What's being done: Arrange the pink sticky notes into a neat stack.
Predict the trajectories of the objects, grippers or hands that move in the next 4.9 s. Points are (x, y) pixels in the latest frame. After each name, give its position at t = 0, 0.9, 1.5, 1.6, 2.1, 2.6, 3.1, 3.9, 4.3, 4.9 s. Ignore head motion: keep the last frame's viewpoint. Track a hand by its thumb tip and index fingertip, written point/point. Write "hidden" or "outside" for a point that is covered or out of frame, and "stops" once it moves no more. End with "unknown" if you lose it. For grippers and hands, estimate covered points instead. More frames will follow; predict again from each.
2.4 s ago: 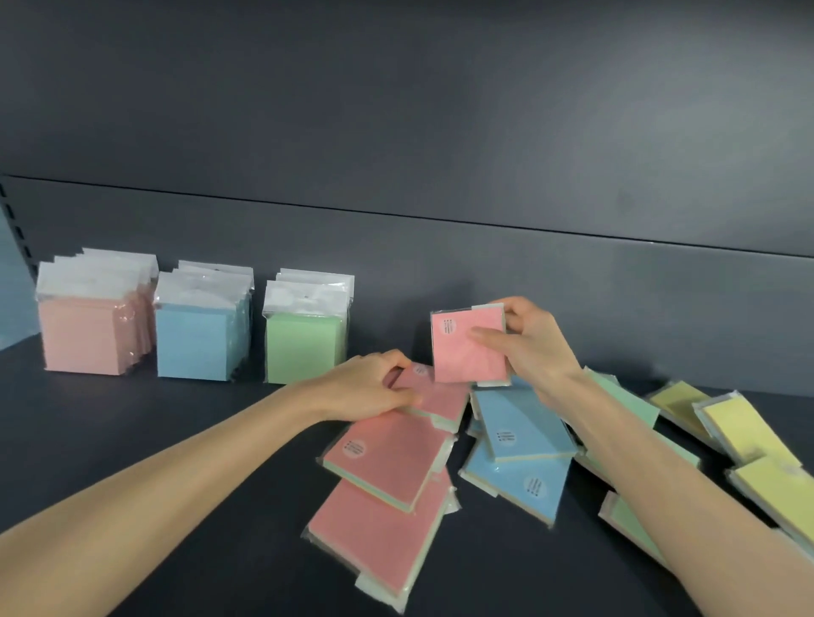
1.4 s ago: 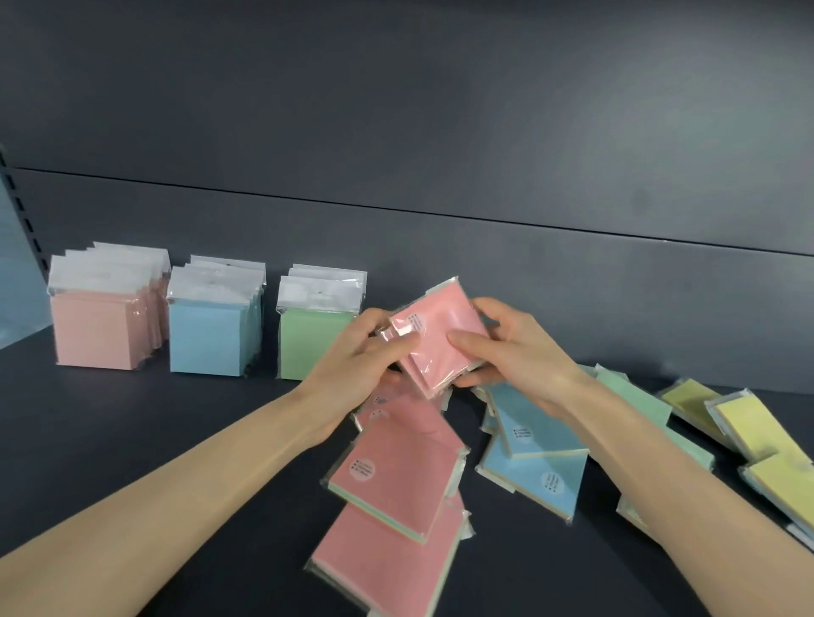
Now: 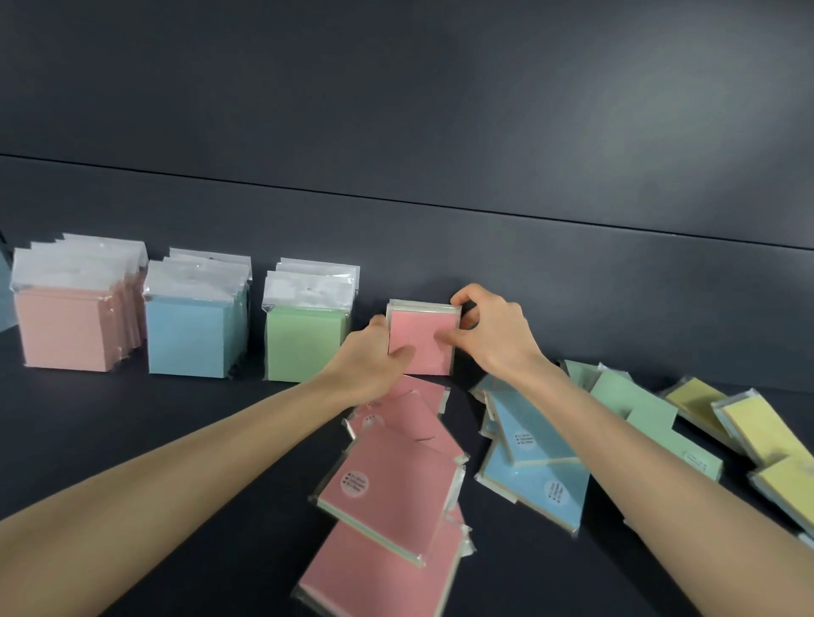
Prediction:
pink sticky note pack: (410, 422) (414, 408) (424, 391) (420, 387) (430, 376) (435, 368) (428, 380) (424, 347) (424, 349) (417, 355)
pink sticky note pack: (420, 393) (420, 393) (401, 370) (398, 366) (383, 347) (380, 363) hidden hidden hidden hidden
pink sticky note pack: (392, 491) (392, 491) (392, 491) (392, 491) (392, 491) (392, 491) (392, 491) (392, 491) (392, 491) (400, 512)
left hand: (409, 343)/(396, 334) (398, 411)/(383, 336) (392, 388)/(375, 336) (391, 391)/(377, 337) (398, 374)/(393, 352) (376, 347)/(395, 329) (395, 382)/(393, 356) (400, 355)/(393, 319) (403, 355)/(388, 332) (395, 477)/(403, 405)
right hand: (437, 334)/(450, 309) (412, 412)/(417, 367) (422, 362)/(422, 341) (420, 359)/(434, 344) (426, 370)/(444, 334) (435, 355)/(445, 331) (443, 376)/(425, 333) (449, 344)/(428, 296) (441, 345)/(427, 295) (415, 458)/(410, 409)

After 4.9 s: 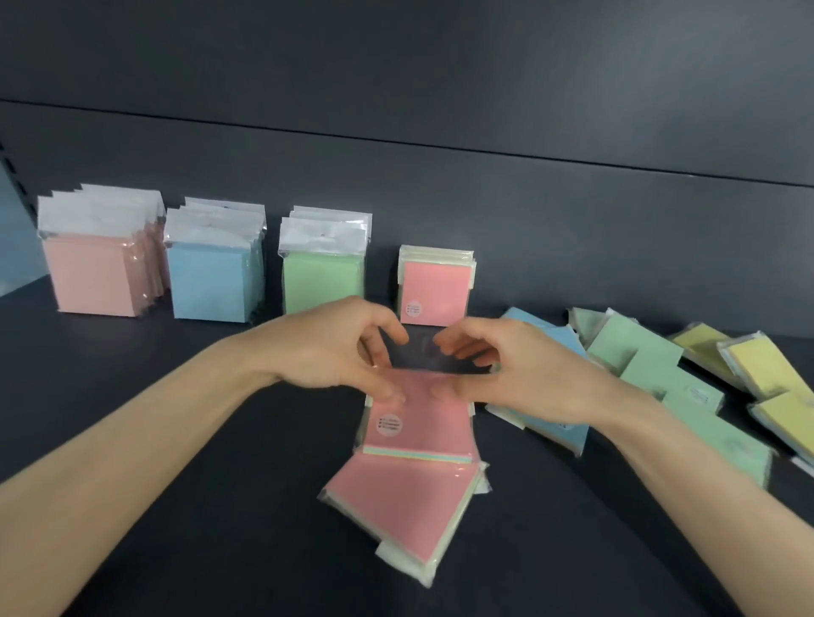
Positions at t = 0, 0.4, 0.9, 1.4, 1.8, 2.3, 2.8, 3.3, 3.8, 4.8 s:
pink sticky note pack: (420, 415) (470, 358) (477, 357) (486, 314) (461, 326) (481, 317) (467, 341) hidden hidden hidden
pink sticky note pack: (403, 500) (405, 490) (383, 417) (422, 304) (438, 296) (484, 272) hidden hidden hidden hidden
pink sticky note pack: hidden (409, 439) (409, 439) (409, 439) (409, 439) (349, 391) (417, 335) (405, 351) (430, 317) (434, 304)
left hand: (412, 402)/(417, 341) (419, 433)/(422, 349) (404, 422)/(398, 381) (399, 309)/(422, 294) (422, 345)/(423, 325) (359, 404)/(380, 347) (404, 318)/(402, 309) (391, 336)/(398, 280) (416, 299)/(432, 258) (426, 277)/(433, 233)
right hand: (429, 386)/(424, 345) (477, 343)/(479, 338) (480, 331)/(488, 333) (499, 288)/(502, 287) (475, 313)/(469, 298) (493, 298)/(501, 293) (451, 306)/(458, 317) (424, 357)/(441, 276) (453, 316)/(456, 270) (460, 302)/(451, 242)

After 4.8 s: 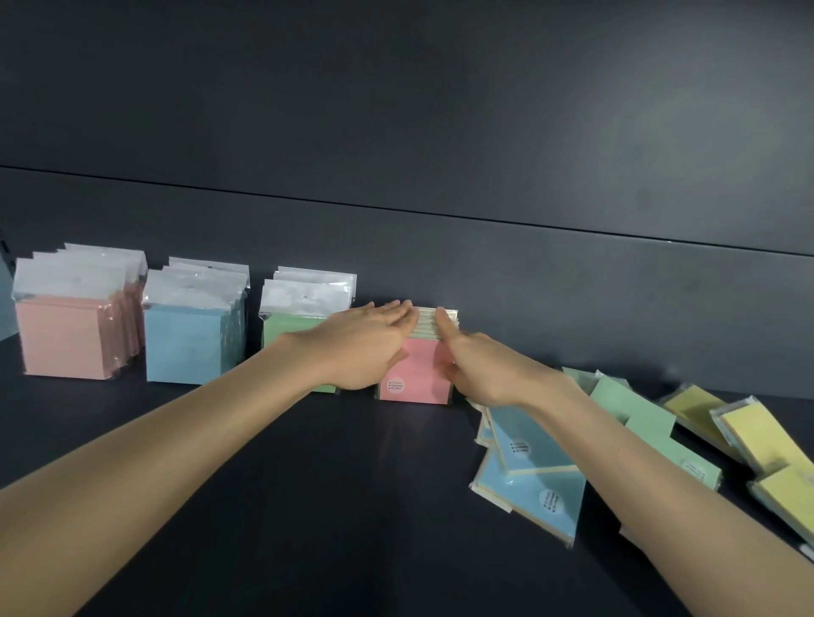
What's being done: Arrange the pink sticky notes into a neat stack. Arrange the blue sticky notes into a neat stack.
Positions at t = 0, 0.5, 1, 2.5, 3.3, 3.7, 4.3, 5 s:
pink sticky note pack: (416, 370) (414, 371) (453, 375) stops
blue sticky note pack: (532, 440) (532, 440) (549, 443) (637, 416) (655, 394) (655, 388) (659, 422) (554, 363)
blue sticky note pack: hidden hidden (502, 389) (518, 422) (514, 395) (516, 384) (511, 379) hidden
left hand: (409, 340)/(417, 294) (403, 348)/(406, 328) (474, 367)/(481, 349) (552, 436)/(514, 427) (511, 405)/(519, 386) (505, 370)/(500, 355) (544, 384)/(541, 367) (502, 333)/(500, 317)
right hand: (444, 364)/(435, 303) (444, 364)/(439, 311) (516, 402)/(523, 363) (591, 380)/(577, 359) (594, 374)/(599, 354) (596, 369)/(600, 353) (578, 393)/(573, 357) (525, 358)/(548, 339)

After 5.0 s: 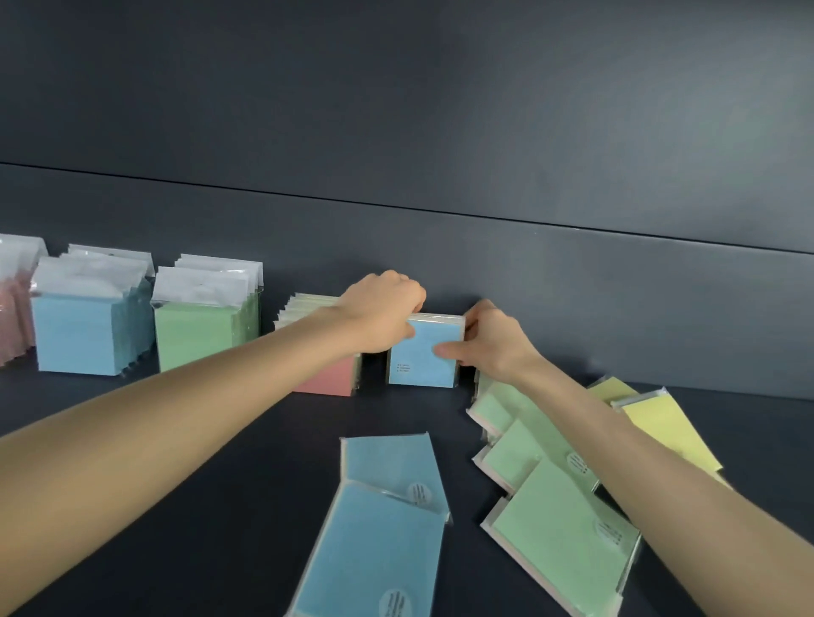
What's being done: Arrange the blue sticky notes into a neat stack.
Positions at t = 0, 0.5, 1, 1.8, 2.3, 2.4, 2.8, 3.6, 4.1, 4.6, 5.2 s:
blue sticky note pack: (425, 351) (423, 349) (403, 374) (403, 374) (403, 374) (403, 374) (403, 374) (403, 374) (403, 374) (403, 374) hidden
blue sticky note pack: (394, 469) (394, 469) (396, 470) (451, 409) (447, 382) (452, 374) (464, 367) (442, 380) (407, 411) (421, 379) (423, 357)
blue sticky note pack: (371, 560) (371, 560) (371, 560) (380, 544) (373, 482) (387, 444) (377, 378) (385, 373) hidden hidden hidden
left hand: (411, 323)/(412, 307) (402, 325)/(407, 309) (416, 459)/(399, 400) (391, 531)/(395, 407) (381, 478)/(375, 436) (386, 430)/(386, 379) (382, 383)/(377, 340) (377, 355)/(386, 366) (389, 398)/(384, 367) (412, 359)/(411, 323) (405, 340)/(412, 310)
right hand: (434, 349)/(461, 330) (441, 353)/(455, 318) (430, 389)/(440, 364) (449, 409)/(464, 385) (455, 392)/(462, 330) (458, 385)/(463, 332) (472, 364)/(474, 344) (454, 372)/(467, 351) (418, 414)/(428, 375) (443, 375)/(443, 331) (446, 365)/(444, 310)

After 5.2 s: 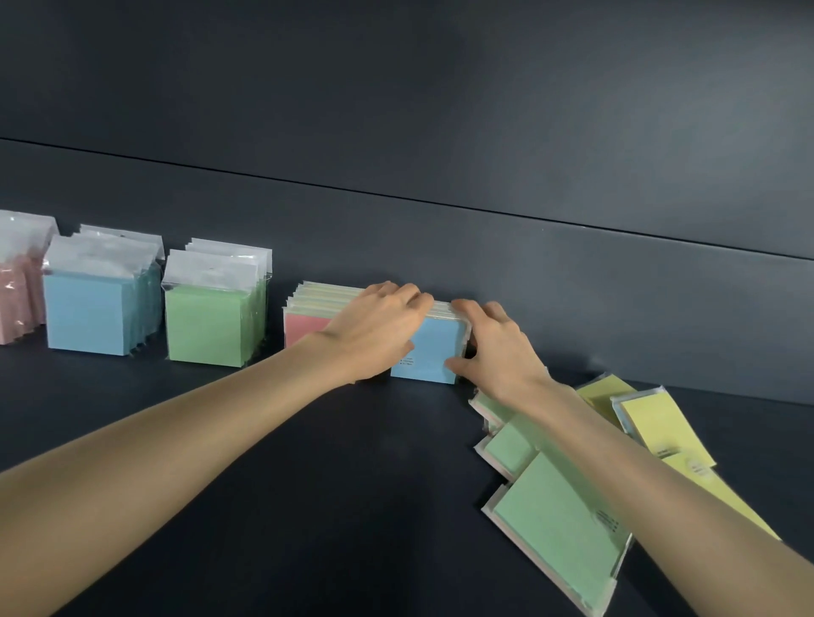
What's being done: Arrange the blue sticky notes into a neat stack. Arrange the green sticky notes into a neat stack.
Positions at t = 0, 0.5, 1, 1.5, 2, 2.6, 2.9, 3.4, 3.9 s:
green sticky note pack: hidden hidden hidden (540, 394) (580, 419) (603, 421) (627, 381) (634, 379) (623, 389)
green sticky note pack: hidden hidden hidden hidden hidden hidden (521, 396) (531, 403) (529, 375)
left hand: (411, 331)/(418, 302) (411, 336)/(425, 303) (417, 330)/(426, 301) (528, 391)/(496, 383) (562, 425)/(516, 381) (554, 414)/(555, 355) (545, 402)/(509, 363) (538, 415)/(515, 393) (521, 378)/(521, 353)
right hand: (450, 357)/(449, 303) (451, 355)/(451, 302) (456, 363)/(456, 301) (540, 393)/(541, 377) (554, 415)/(544, 382) (568, 413)/(564, 378) (601, 367)/(610, 347) (614, 361)/(616, 343) (600, 368)/(600, 353)

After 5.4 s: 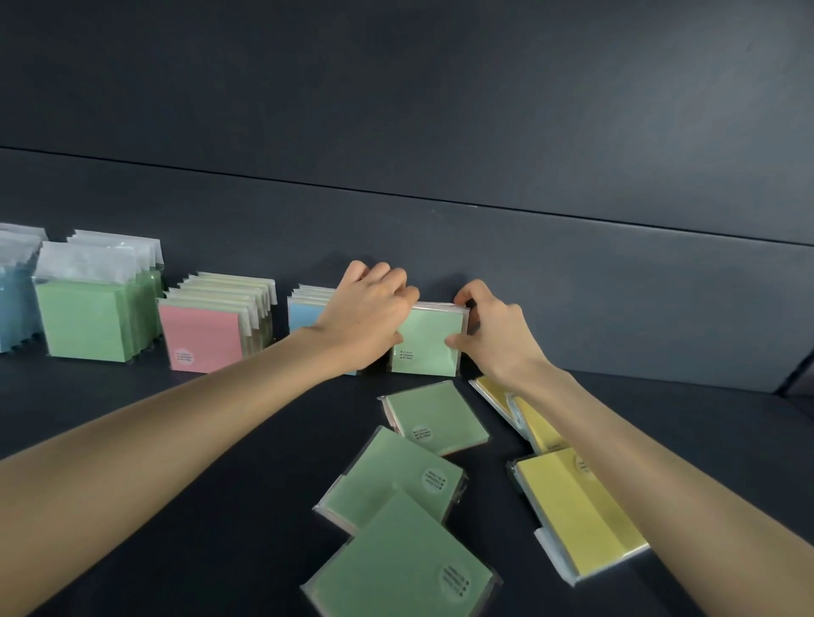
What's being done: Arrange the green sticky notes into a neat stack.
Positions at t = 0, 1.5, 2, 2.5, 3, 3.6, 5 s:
green sticky note pack: (435, 417) (466, 398) (480, 367) (447, 371) (417, 398) (426, 354) (426, 371)
green sticky note pack: (392, 480) (378, 507) (384, 384) (402, 346) hidden hidden hidden
green sticky note pack: (401, 570) (401, 570) (401, 570) (401, 570) (401, 570) (401, 570) (416, 488)
left hand: (405, 324)/(407, 292) (390, 520)/(394, 459) (378, 357)/(383, 343) (386, 351)/(403, 330) (400, 380)/(396, 332) (401, 359)/(397, 328) (407, 478)/(406, 405)
right hand: (450, 335)/(456, 307) (467, 382)/(474, 367) (490, 356)/(493, 348) (463, 363)/(468, 346) (446, 401)/(441, 336) (463, 350)/(455, 320) (441, 486)/(436, 460)

